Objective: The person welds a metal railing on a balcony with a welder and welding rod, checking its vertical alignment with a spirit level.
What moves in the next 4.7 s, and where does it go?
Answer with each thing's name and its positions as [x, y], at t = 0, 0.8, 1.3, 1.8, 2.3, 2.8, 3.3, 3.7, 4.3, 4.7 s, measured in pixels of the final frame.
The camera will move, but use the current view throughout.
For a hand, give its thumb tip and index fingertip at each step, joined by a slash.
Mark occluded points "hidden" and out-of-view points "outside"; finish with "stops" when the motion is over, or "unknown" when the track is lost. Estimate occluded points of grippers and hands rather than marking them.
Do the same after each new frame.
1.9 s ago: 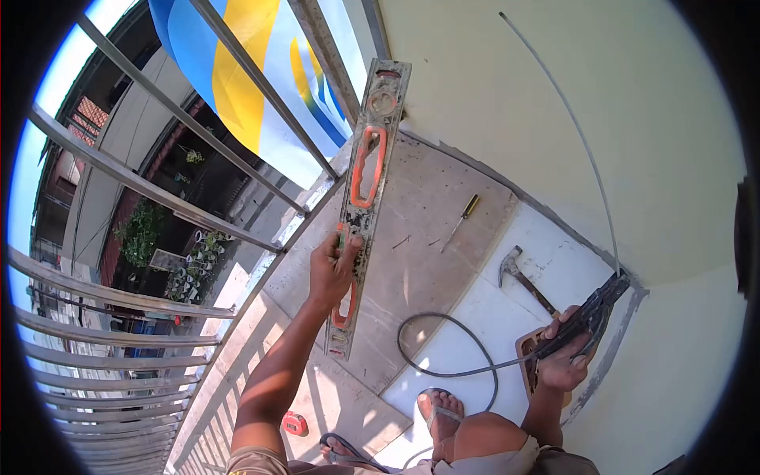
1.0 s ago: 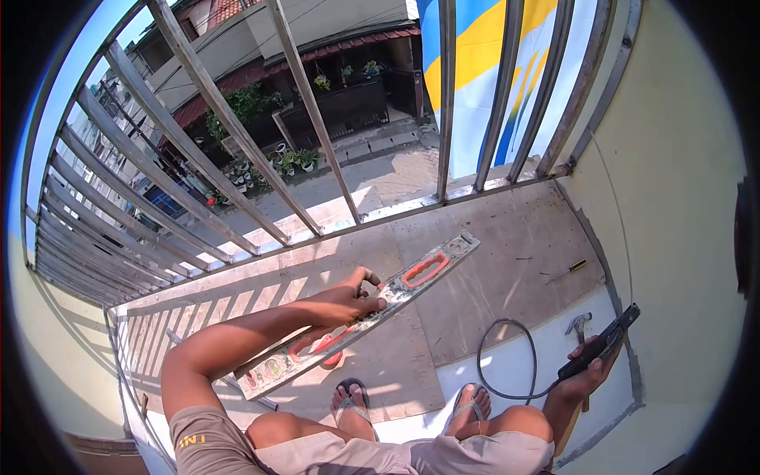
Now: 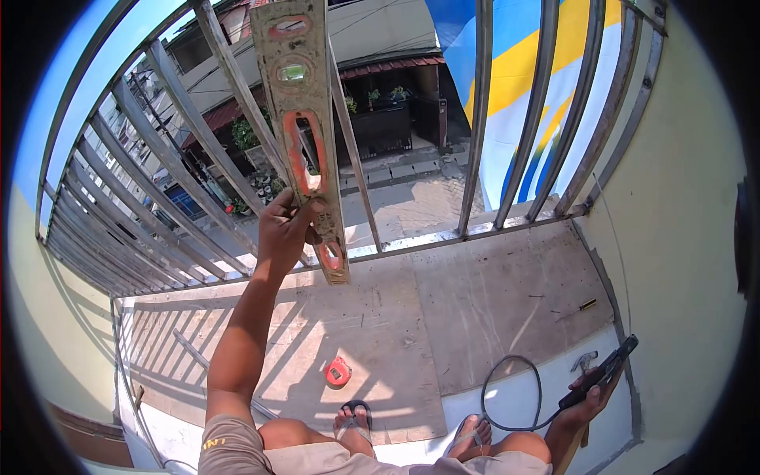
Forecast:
spirit level with orange grips: [311, 178] [311, 107] [317, 109] [327, 163] [323, 163] [297, 183] [316, 110] [310, 95] [316, 103] [314, 103]
black electrode holder with welding rod: [601, 372] [608, 375] [608, 377] [602, 380] [534, 378] [518, 379] [521, 380] [522, 373] [525, 374] [561, 368]
left hand: [318, 202]/[318, 197] [314, 113]/[318, 126] [318, 113]/[319, 130] [308, 106]/[312, 113] [275, 75]/[277, 80] [238, 59]/[241, 74] [292, 74]/[300, 79] [310, 94]/[313, 102] [311, 111]/[317, 121] [307, 110]/[315, 120]
right hand: [596, 387]/[618, 359] [604, 388]/[628, 358] [604, 392]/[627, 359] [599, 395]/[622, 361] [528, 396]/[541, 365] [518, 389]/[525, 365] [518, 394]/[526, 366] [519, 390]/[528, 363] [520, 393]/[529, 365] [557, 388]/[569, 351]

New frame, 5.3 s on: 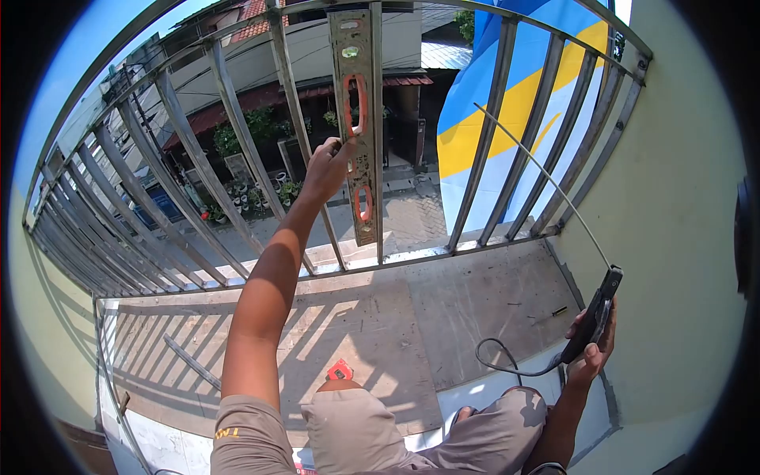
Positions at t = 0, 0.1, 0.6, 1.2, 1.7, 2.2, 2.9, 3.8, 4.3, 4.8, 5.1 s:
black electrode holder with welding rod: [595, 315] [593, 316] [579, 325] [569, 327] [585, 308] [616, 243] [563, 221] [548, 236] [537, 233] stops
left hand: [351, 139]/[346, 144] [364, 142]/[350, 146] [396, 91]/[343, 79] [385, 103]/[328, 75] [383, 104]/[326, 76] [385, 105]/[324, 76] [385, 106]/[326, 77] [384, 105]/[327, 78] [384, 103]/[328, 77] [383, 101]/[326, 69] [382, 102]/[325, 69]
right hand: [593, 346]/[609, 292] [593, 346]/[608, 294] [582, 345]/[592, 303] [571, 344]/[583, 304] [581, 334]/[599, 288] [590, 282]/[644, 224] [500, 269]/[592, 208] [483, 278]/[568, 220] [477, 274]/[563, 215] [479, 276]/[557, 221] [480, 280]/[559, 226]

